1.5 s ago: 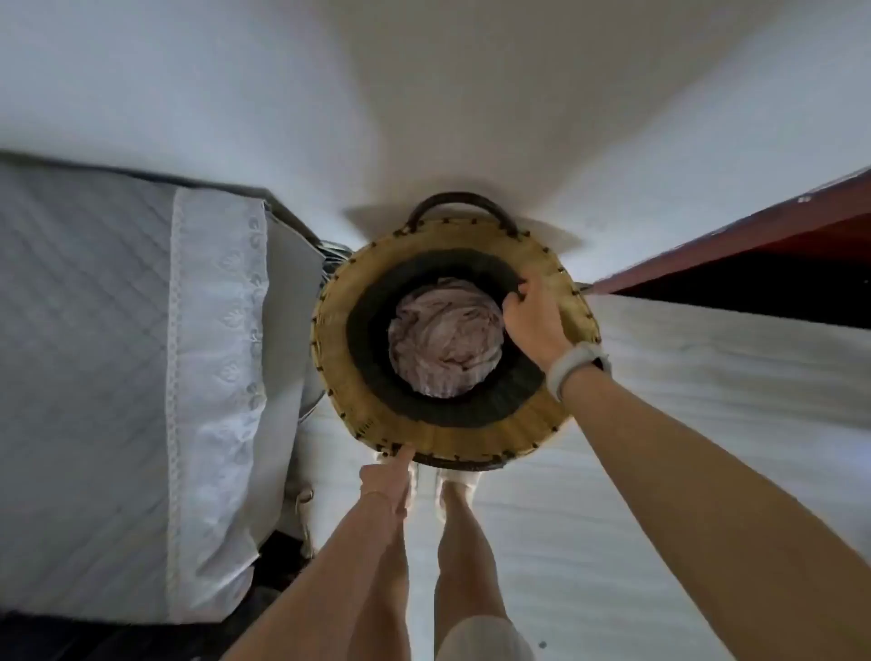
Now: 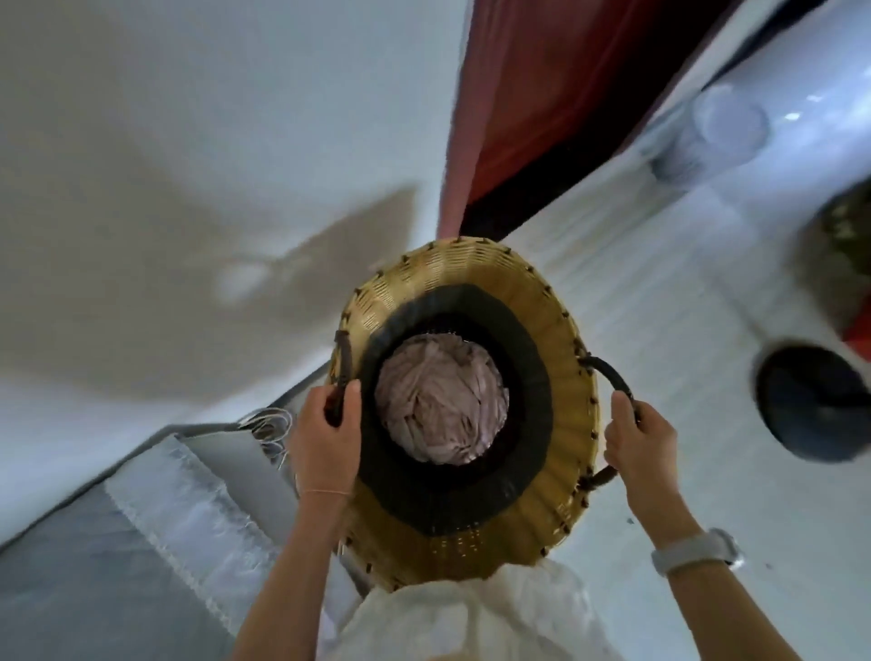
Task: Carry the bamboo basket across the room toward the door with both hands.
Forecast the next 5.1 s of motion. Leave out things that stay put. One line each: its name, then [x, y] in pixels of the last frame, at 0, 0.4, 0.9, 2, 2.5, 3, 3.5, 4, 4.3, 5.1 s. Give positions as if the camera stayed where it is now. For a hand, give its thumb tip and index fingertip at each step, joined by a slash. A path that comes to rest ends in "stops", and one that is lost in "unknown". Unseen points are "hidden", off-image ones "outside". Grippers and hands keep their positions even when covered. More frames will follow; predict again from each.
woven bamboo basket with pink clothes: [460, 412] [731, 537] outside outside outside hidden hidden hidden hidden hidden
left hand: [350, 378]/[351, 394] [662, 405]/[628, 424] outside outside outside unknown
right hand: [611, 392]/[610, 427] outside outside outside unknown

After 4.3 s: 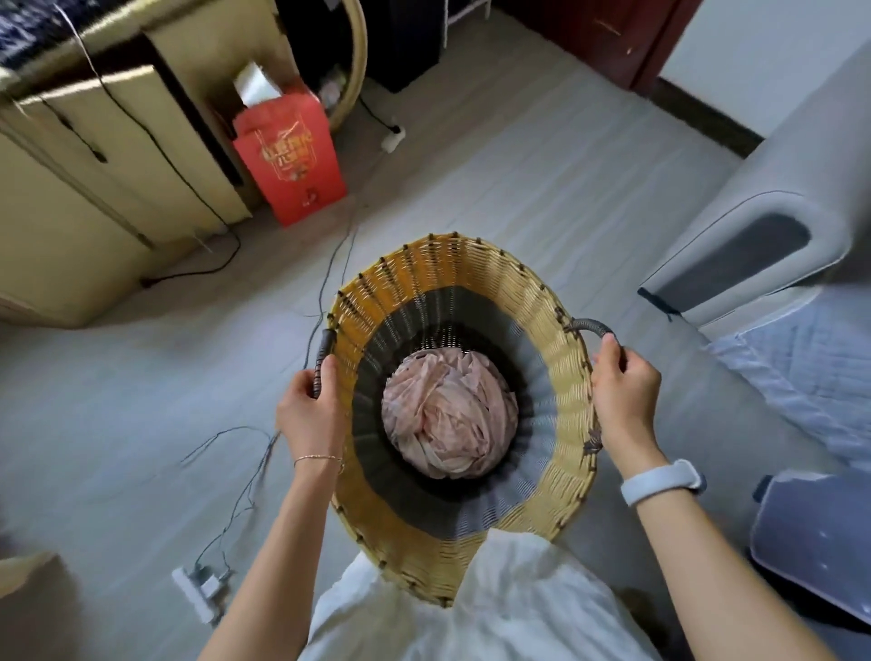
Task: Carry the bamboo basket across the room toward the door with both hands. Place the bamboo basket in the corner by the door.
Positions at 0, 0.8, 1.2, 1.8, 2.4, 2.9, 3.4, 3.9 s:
woven bamboo basket with pink clothes: [459, 414] [589, 37] outside outside outside outside [755, 13] [739, 44]
left hand: [330, 350]/[340, 381] outside outside outside outside outside outside/[705, 9] [712, 16]/[709, 1]
right hand: [607, 332]/[596, 372] outside/[685, 17] outside outside outside [816, 11]/[802, 21] [818, 15]/[811, 30] [772, 77]/[783, 91]

